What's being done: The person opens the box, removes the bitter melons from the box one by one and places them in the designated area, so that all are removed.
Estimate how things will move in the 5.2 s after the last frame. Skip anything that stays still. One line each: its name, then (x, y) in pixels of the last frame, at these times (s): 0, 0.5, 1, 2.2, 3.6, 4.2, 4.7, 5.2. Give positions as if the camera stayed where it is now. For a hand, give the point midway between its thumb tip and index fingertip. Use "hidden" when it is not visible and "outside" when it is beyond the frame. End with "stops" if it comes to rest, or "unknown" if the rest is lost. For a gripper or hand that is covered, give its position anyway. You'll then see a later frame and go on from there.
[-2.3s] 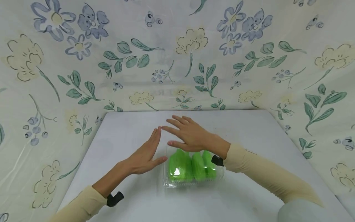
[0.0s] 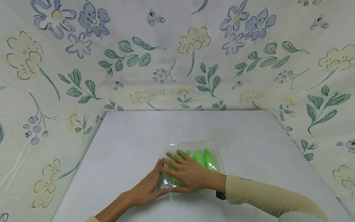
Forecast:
left hand: (162, 175) (163, 175) (163, 175) (162, 174) (177, 164) (199, 160) (215, 164) (221, 168)

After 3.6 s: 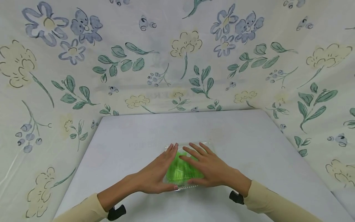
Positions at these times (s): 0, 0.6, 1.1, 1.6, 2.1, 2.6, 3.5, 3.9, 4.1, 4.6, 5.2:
left hand: (174, 166) (195, 161) (211, 164) (218, 168) stops
right hand: (180, 170) (197, 164) (213, 168) (216, 173) (217, 171) (214, 169) stops

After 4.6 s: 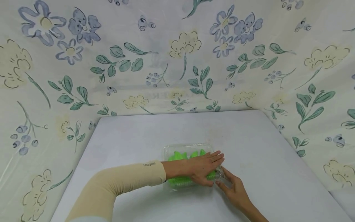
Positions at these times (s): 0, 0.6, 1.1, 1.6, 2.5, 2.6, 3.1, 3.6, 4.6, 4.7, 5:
right hand: (215, 173) (214, 173) (213, 175) (214, 178) (217, 178) (216, 178) (219, 176) (218, 177) (219, 171) (219, 170) (219, 160)

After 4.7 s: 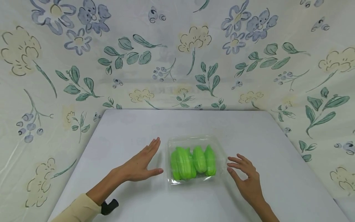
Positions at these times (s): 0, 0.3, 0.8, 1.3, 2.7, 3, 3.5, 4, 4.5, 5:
clear plastic box with hinged lid: (195, 160) (195, 159) (195, 158) (195, 154) (193, 152) stops
right hand: (225, 167) (226, 157) (225, 136) (221, 118) (210, 106) (208, 108) (205, 113) (204, 120) stops

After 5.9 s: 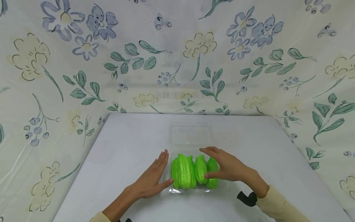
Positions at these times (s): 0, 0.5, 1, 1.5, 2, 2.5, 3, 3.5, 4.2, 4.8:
green bitter melon: (201, 169) (201, 169) (201, 169) (202, 169) (203, 169) (205, 167) (216, 158) (231, 153) (236, 159) (233, 164)
right hand: (198, 163) (195, 175) (195, 177) (194, 176) (198, 173) (201, 170) (212, 163) (228, 156) (233, 163) (230, 169)

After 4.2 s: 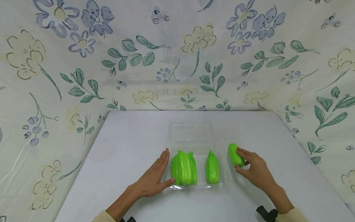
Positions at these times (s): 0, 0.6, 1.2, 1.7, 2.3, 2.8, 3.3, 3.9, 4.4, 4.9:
green bitter melon: (185, 167) (185, 167) (185, 167) (185, 167) (185, 167) (185, 167) (185, 167) (185, 167) (187, 165) (199, 159)
right hand: (233, 159) (230, 165) (229, 168) (228, 161) (214, 157) (195, 159) (182, 163) (176, 172) (178, 167) (192, 160)

